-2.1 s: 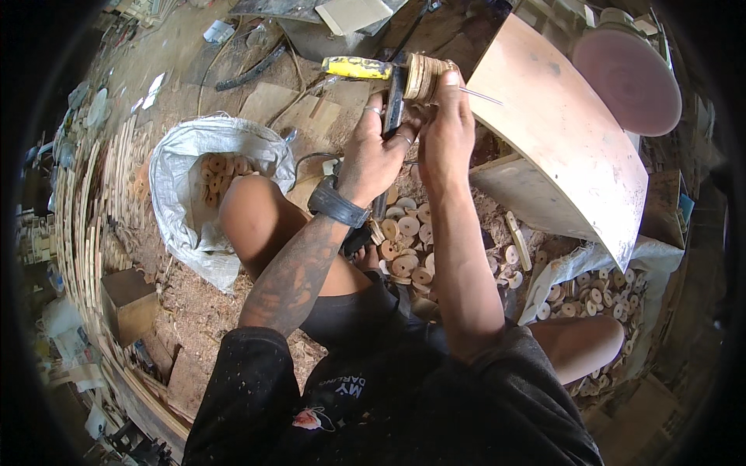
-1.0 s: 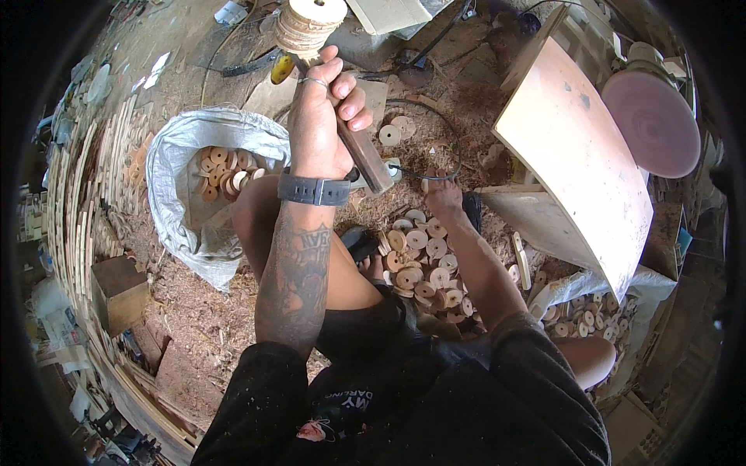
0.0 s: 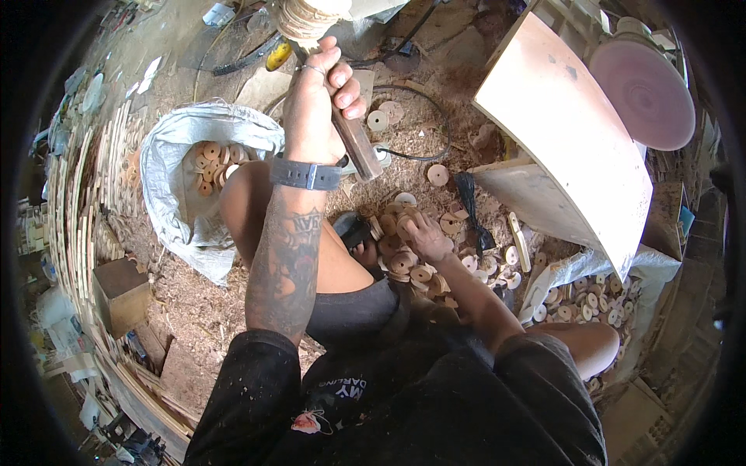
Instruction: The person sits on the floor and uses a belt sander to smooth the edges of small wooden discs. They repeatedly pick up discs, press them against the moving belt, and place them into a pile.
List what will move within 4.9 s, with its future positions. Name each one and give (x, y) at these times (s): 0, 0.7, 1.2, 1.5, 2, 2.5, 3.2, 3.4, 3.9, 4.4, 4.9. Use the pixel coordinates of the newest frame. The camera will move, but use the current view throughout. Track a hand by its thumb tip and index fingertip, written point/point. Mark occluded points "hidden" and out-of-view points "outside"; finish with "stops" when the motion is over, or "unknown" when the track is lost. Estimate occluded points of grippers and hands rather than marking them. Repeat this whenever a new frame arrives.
yellow screwdriver spindle with wooden handle: (324, 87) (422, 95) (485, 140) (500, 159) (499, 179) (494, 188) (499, 162) (516, 154) (536, 160) (541, 191) (473, 173)
flat wooden stick: (519, 241) (519, 241) (519, 241) (519, 241) (519, 241) (519, 241) (501, 231) (560, 237) (591, 245) (599, 249) (600, 257)
stack of wooden discs: (310, 14) (459, 71) (523, 135) (534, 154) (526, 168) (518, 171) (526, 145) (542, 143) (564, 158) (565, 195) (492, 141)
stack of wooden discs: (407, 225) (565, 172) (618, 197) (608, 198) (594, 202) (580, 206) (557, 161) (573, 163) (592, 182) (591, 223) (519, 143)
left hand: (331, 52)/(334, 42) (445, 120)/(442, 102) (507, 174)/(473, 140) (517, 191)/(498, 158) (507, 207)/(507, 186) (510, 211)/(501, 190) (515, 188)/(509, 172) (531, 186)/(522, 167) (542, 192)/(534, 171) (545, 224)/(534, 190) (492, 188)/(487, 175)
right hand: (412, 236)/(409, 222) (581, 190)/(569, 164) (623, 209)/(631, 194) (619, 224)/(620, 198) (608, 226)/(601, 200) (586, 224)/(584, 208) (507, 246)/(507, 238) (578, 255)/(559, 231) (619, 257)/(604, 234) (614, 249)/(604, 223) (595, 256)/(592, 245)

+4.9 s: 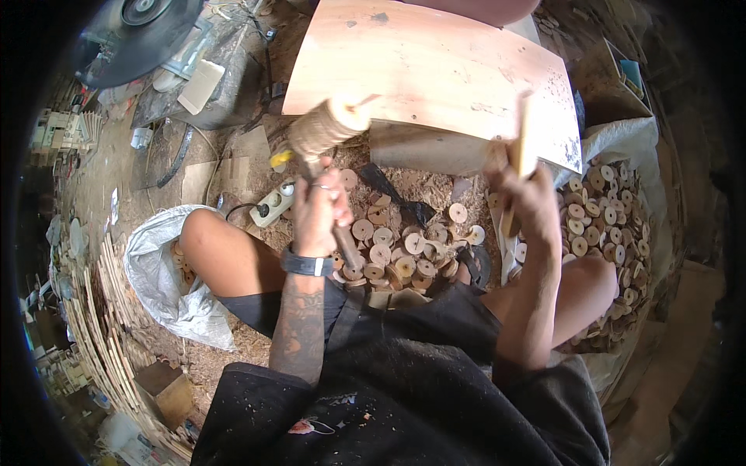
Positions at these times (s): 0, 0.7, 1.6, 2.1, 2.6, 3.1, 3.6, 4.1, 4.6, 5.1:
yellow screwdriver spindle with wooden handle: (312, 169) (191, 192) (283, 148) (345, 138) (390, 101) (458, 27) (470, 27) stops
flat wooden stick: (521, 161) (351, 168) (442, 116) (497, 118) (512, 139) (531, 41) stops
stack of wooden discs: (312, 134) (175, 162) (304, 127) (364, 110) (417, 81) (474, 13) (482, 13) stops
stack of wooden discs: (339, 118) (183, 138) (343, 121) (407, 104) (460, 85) (498, 15) (503, 13) stops
small stack of wooden discs: (498, 161) (344, 180) (405, 113) (438, 101) (489, 88) (514, 17) (518, 13) stops
left hand: (334, 171)/(332, 161) (201, 181)/(200, 172) (310, 171)/(303, 160) (375, 160)/(368, 145) (418, 128)/(407, 111) (479, 38)/(454, 29) (487, 38)/(472, 37) stops
right hand: (491, 163)/(495, 154) (343, 181)/(354, 165) (421, 110)/(410, 118) (472, 114)/(473, 97) (525, 126)/(495, 118) (521, 44)/(527, 44) (525, 42)/(529, 44) stops

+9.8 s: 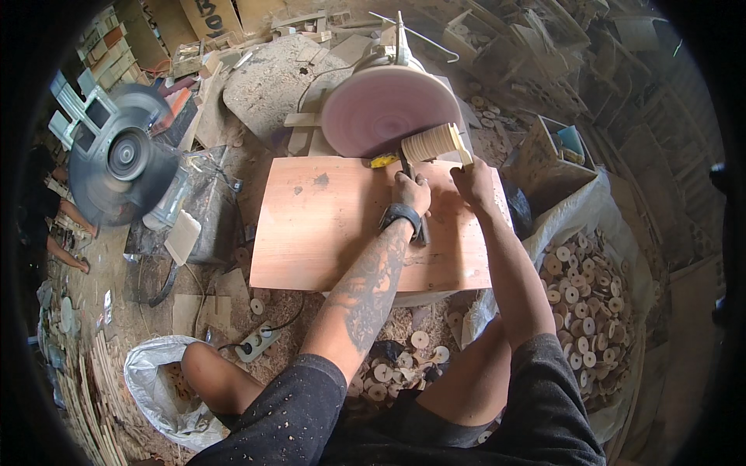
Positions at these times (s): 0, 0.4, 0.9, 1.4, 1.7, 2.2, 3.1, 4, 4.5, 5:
yellow screwdriver spindle with wooden handle: (404, 165) (405, 166) (405, 166) (406, 165) (406, 165) (406, 165) (397, 182) (146, 381) (111, 411) (187, 357)
flat wooden stick: (465, 156) (465, 155) (465, 156) (466, 154) (466, 154) (465, 154) (460, 185) (316, 264) (347, 295) (365, 325)
stack of wooden discs: (414, 147) (415, 147) (415, 148) (416, 147) (415, 147) (414, 147) (413, 168) (142, 359) hidden hidden
stack of wooden discs: (432, 141) (433, 141) (434, 142) (435, 142) (434, 141) (433, 142) (434, 165) (152, 341) hidden hidden
small stack of wooden discs: (446, 137) (446, 137) (448, 138) (448, 136) (448, 136) (447, 137) (447, 163) (158, 328) hidden hidden
left hand: (421, 173)/(411, 180) (422, 173)/(410, 180) (422, 174)/(410, 179) (423, 174)/(411, 181) (423, 173)/(411, 181) (424, 174)/(410, 181) (416, 189)/(403, 193) (143, 373)/(159, 371) (123, 412)/(110, 408) (168, 333)/(180, 329)
right hand: (457, 168)/(462, 167) (456, 169)/(463, 168) (458, 168)/(462, 166) (460, 166)/(463, 163) (459, 167)/(463, 162) (460, 166)/(463, 164) (450, 200)/(458, 208) (289, 272)/(299, 287) (331, 309)/(334, 311) (362, 333)/(368, 329)

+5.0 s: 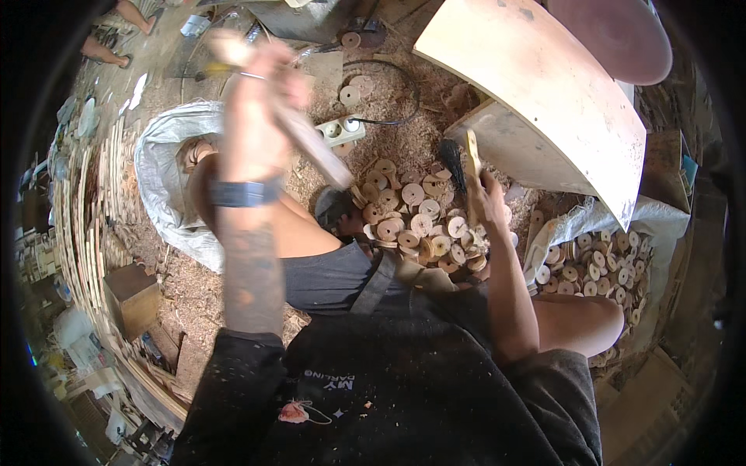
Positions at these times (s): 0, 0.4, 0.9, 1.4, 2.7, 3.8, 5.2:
yellow screwdriver spindle with wooden handle: (270, 99) (342, 101) (255, 76) (264, 81) (273, 81) (267, 79) (360, 57)
flat wooden stick: (474, 169) (344, 112) (243, 88) (253, 93) (261, 96) (260, 97) (373, 59)
stack of wooden discs: hidden hidden (372, 182) (383, 181) (404, 231) (386, 233) (598, 112)
left hand: (261, 53)/(282, 56) (339, 70)/(351, 77) (229, 40)/(240, 35) (241, 46)/(248, 38) (248, 46)/(252, 40) (253, 50)/(258, 50) (384, 70)/(383, 67)
right hand: (470, 175)/(472, 175) (414, 143)/(412, 131) (372, 198)/(364, 188) (380, 203)/(373, 187) (408, 240)/(402, 229) (386, 251)/(384, 223) (600, 112)/(607, 91)

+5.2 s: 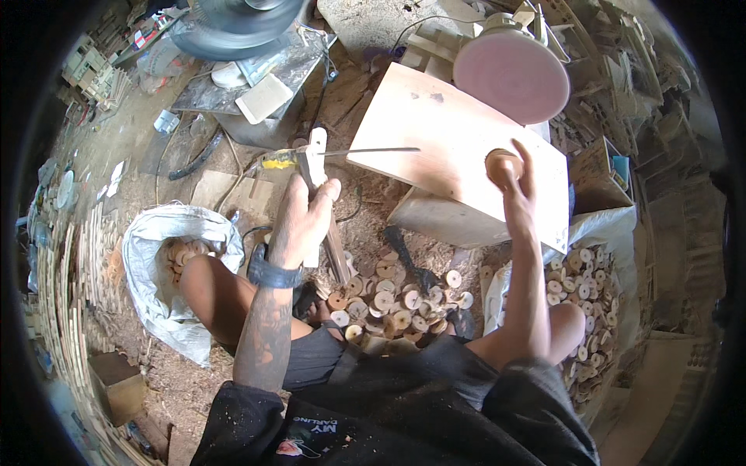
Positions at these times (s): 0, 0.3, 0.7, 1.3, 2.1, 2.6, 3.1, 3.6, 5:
yellow screwdriver spindle with wooden handle: (308, 175) (350, 193) (369, 195) (364, 201) (325, 223) (326, 223) (263, 233) (258, 227) (254, 236)
flat wooden stick: (317, 175) (359, 182) (377, 190) (368, 184) (325, 207) (322, 203) (261, 251) (256, 235) (255, 254)
stack of wooden discs: (504, 167) (528, 224) (523, 229) (499, 222) (432, 202) (397, 198) (226, 175) (219, 176) (214, 192)
left hand: (326, 183)/(325, 180) (374, 216)/(355, 205) (393, 220)/(368, 211) (382, 225)/(359, 216) (347, 237)/(326, 235) (345, 231)/(323, 230) (250, 198)/(252, 194) (243, 195)/(247, 191) (237, 207)/(238, 202)
right hand: (504, 166)/(509, 145) (549, 232)/(541, 181) (536, 239)/(531, 178) (523, 229)/(500, 174) (454, 202)/(441, 179) (445, 189)/(428, 180) (350, 243)/(361, 253) (343, 301)/(343, 289) (334, 276)/(334, 269)

